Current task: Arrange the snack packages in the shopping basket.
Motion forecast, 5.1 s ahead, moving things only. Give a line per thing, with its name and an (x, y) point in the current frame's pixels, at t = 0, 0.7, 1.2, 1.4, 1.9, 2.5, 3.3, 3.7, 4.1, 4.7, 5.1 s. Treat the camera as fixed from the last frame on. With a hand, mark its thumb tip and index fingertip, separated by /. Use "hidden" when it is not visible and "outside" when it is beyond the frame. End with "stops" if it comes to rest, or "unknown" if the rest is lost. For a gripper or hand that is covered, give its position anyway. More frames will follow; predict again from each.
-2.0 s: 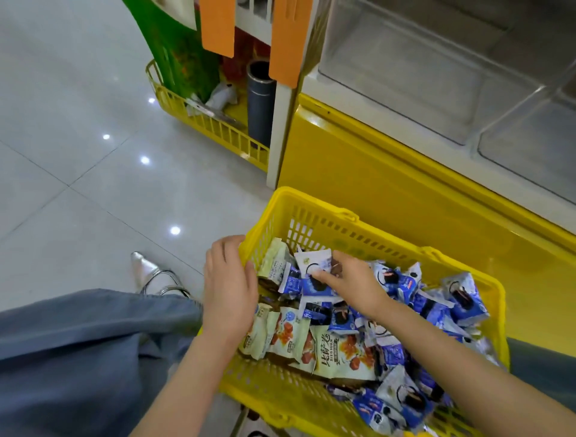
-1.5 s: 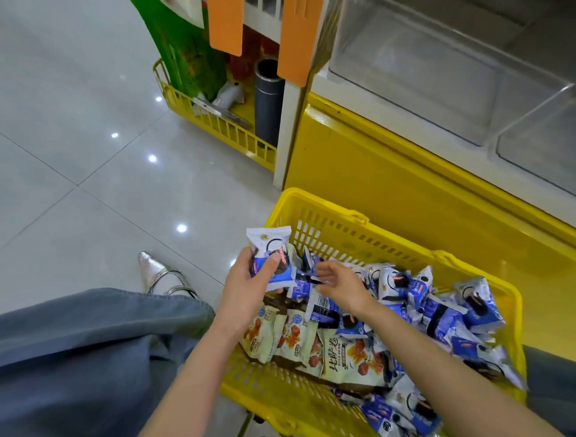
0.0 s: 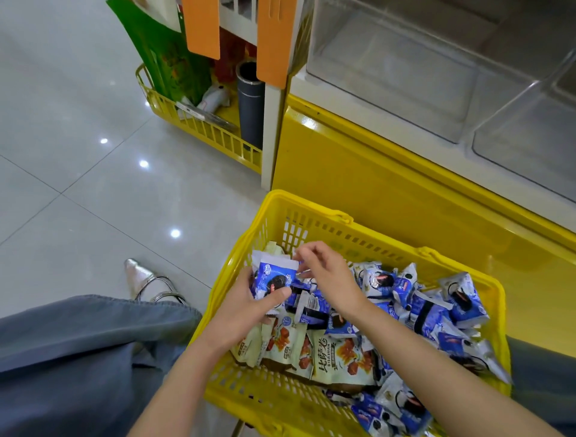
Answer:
white and blue Oreo packet: (259, 260) (254, 251) (258, 253) (283, 255) hidden hidden hidden hidden hidden hidden hidden
blue Oreo packet: (275, 278) (270, 272) (272, 273) (299, 282) (395, 312) (410, 336) hidden hidden hidden hidden hidden
blue and white Oreo packet: (311, 307) (293, 288) (313, 284) (370, 280) hidden hidden hidden hidden hidden hidden hidden
small blue Oreo packet: hidden hidden hidden hidden (298, 301) (298, 301) (298, 301) (284, 293) (285, 294) (291, 291) (289, 289)
left hand: (289, 285)/(273, 268) (285, 279)/(267, 258) (285, 279)/(267, 261) (311, 289)/(294, 272) (424, 335)/(372, 290) (415, 337)/(400, 318) (233, 274)/(229, 265) (233, 272)/(231, 282) (235, 271)/(232, 281) (236, 269)/(234, 281) (232, 262)/(228, 249)
right hand: (299, 252)/(292, 256) (281, 305)/(292, 267) (300, 284)/(302, 276) (353, 266)/(365, 263) (428, 310)/(418, 290) (450, 405)/(443, 405) (318, 326)/(316, 304) (288, 301)/(290, 287) (294, 277)/(294, 281) (289, 295)/(294, 272) (295, 272)/(296, 278)

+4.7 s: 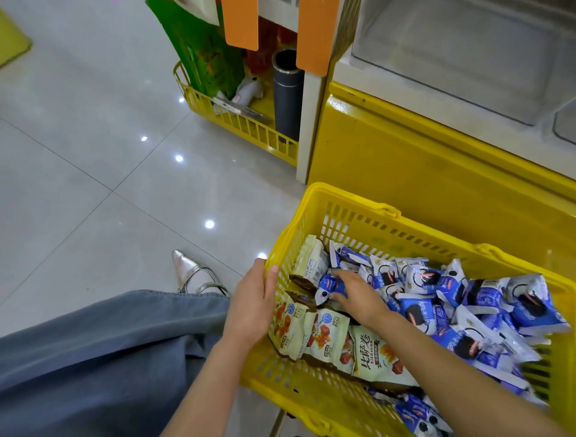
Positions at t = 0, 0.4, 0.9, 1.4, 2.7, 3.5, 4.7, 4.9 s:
small blue Oreo packet: (330, 287) (329, 285) (310, 272) (304, 260) (493, 338) hidden hidden hidden
blue Oreo cookie packet: hidden hidden hidden hidden hidden (374, 333) (354, 337) (352, 351)
left hand: (279, 266)/(277, 277) (275, 258)/(270, 246) (322, 280)/(314, 264) (313, 267)/(306, 252) (490, 343)/(479, 314) (272, 267)/(270, 283) (356, 330)/(352, 302) (354, 343)/(352, 329)
right hand: (328, 291)/(332, 267) (336, 268)/(336, 273) (343, 268)/(336, 263) (335, 295)/(346, 255) (541, 332)/(534, 316) (366, 301)/(360, 312) (379, 340)/(366, 321) (368, 345)/(367, 307)

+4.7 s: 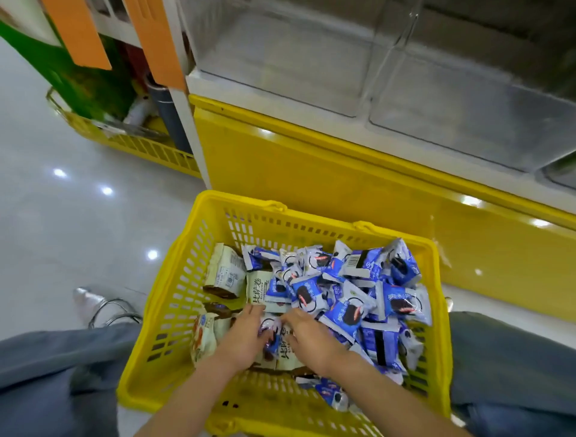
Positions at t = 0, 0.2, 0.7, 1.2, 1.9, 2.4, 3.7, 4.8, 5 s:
cream and brown pizza roll bag: (288, 350) (288, 350) (286, 356) (238, 331) (174, 302) (203, 340) (198, 339) stops
blue Oreo cookie packet: (271, 333) (269, 347) (214, 290) (184, 285) (132, 276) (155, 272) hidden hidden hidden
left hand: (271, 326)/(267, 300) (271, 338)/(267, 326) (209, 280)/(196, 271) (208, 281)/(207, 288) (117, 265)/(119, 269) (153, 265)/(136, 258) (164, 274)/(172, 282) (324, 268)/(307, 247) (291, 259)/(274, 243)
right hand: (290, 329)/(278, 314) (285, 337)/(282, 301) (277, 349)/(275, 321) (257, 277)/(284, 292) (199, 296)/(206, 277) (211, 349)/(222, 315) (268, 309)/(258, 279) (376, 275)/(391, 264) (369, 290)/(370, 260)

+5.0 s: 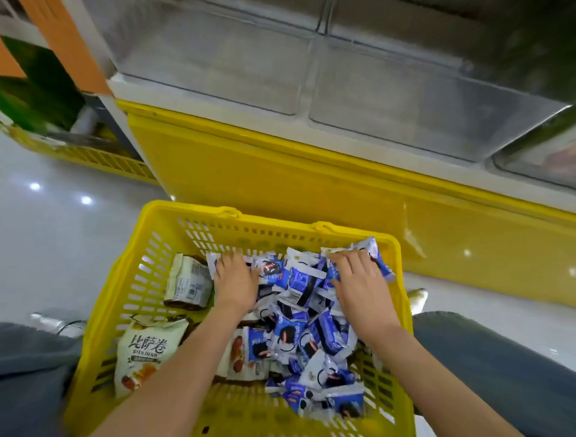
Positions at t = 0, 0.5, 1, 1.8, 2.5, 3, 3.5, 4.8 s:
white and blue Oreo packet: (269, 268) (262, 269) (267, 271) (315, 371) (278, 379) (296, 341) hidden hidden
white and blue Oreo packet: hidden (223, 271) (223, 271) (223, 271) (223, 271) (223, 271) (223, 271) (142, 261)
left hand: (256, 264)/(238, 249) (271, 270)/(246, 260) (274, 277)/(260, 270) (320, 375)/(308, 358) (292, 367)/(292, 356) (298, 337)/(290, 311) (123, 265)/(122, 247) (102, 248)/(94, 237)
right hand: (334, 292)/(332, 261) (274, 298)/(291, 242) (282, 303)/(287, 267) (353, 387)/(355, 361) (346, 344)/(352, 329) (351, 338)/(350, 316) (234, 282)/(238, 260) (208, 264)/(216, 251)

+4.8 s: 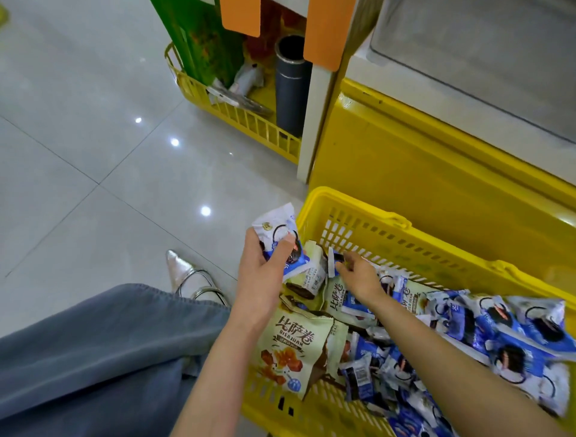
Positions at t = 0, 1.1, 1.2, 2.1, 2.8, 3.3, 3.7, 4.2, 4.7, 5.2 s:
cream and brown pizza roll bag: (309, 272) (309, 272) (309, 272) (309, 272) (309, 272) (307, 281) (319, 281) (327, 278) (328, 279) (334, 288)
white and blue Oreo packet: (281, 240) (303, 252) hidden hidden hidden hidden hidden hidden hidden hidden
blue Oreo packet: (340, 262) (328, 267) (323, 269) (314, 272) (270, 271) (259, 261) (269, 261) (278, 267) (294, 271) (349, 312)
left hand: (290, 232)/(286, 219) (350, 274)/(341, 242) (348, 282)/(334, 251) (335, 279)/(307, 254) (281, 258)/(269, 255) (264, 246)/(256, 249) (277, 250)/(266, 250) (289, 258)/(275, 256) (309, 265)/(293, 260) (369, 327)/(347, 300)
right hand: (335, 260)/(341, 248) (328, 247)/(334, 252) (339, 236)/(333, 246) (356, 285)/(372, 286) (346, 278)/(350, 259) (303, 247)/(319, 258) (331, 276)/(337, 284) (350, 285)/(353, 287) (339, 289)/(348, 286) (365, 290)/(345, 290)

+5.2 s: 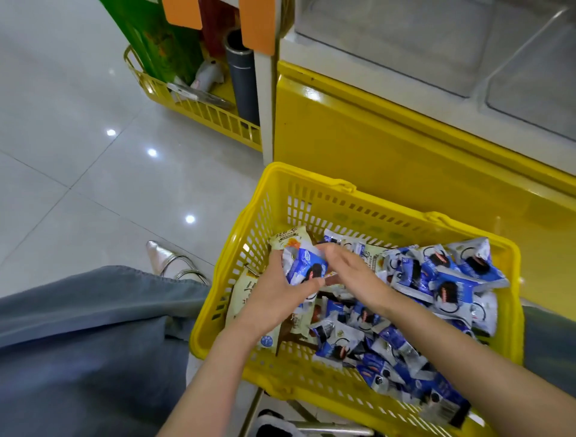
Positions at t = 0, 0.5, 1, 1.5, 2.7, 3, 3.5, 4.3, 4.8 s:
cream and brown pizza roll bag: (323, 273) (323, 273) (323, 273) (323, 273) (323, 273) (323, 273) (323, 273) (326, 273) (324, 258)
blue Oreo packet: (306, 267) (340, 344) (318, 337) (318, 337) (318, 337) (318, 337) hidden hidden hidden
white and blue Oreo packet: (350, 255) (350, 255) (351, 256) (341, 252) (283, 227) (302, 229) (348, 340) hidden hidden
left hand: (323, 277)/(303, 257) (338, 327)/(332, 315) (279, 223)/(277, 200) (241, 220)/(242, 217) (285, 227)/(280, 215) (303, 228)/(299, 217) (344, 341)/(345, 318) (245, 214)/(252, 221) (246, 213)/(251, 229)
right hand: (319, 247)/(303, 250) (358, 321)/(361, 325) (355, 250)/(362, 227) (340, 254)/(346, 237) (332, 237)/(338, 237) (342, 234)/(342, 233) (380, 338)/(376, 339) (328, 259)/(332, 245) (316, 252)/(335, 247)

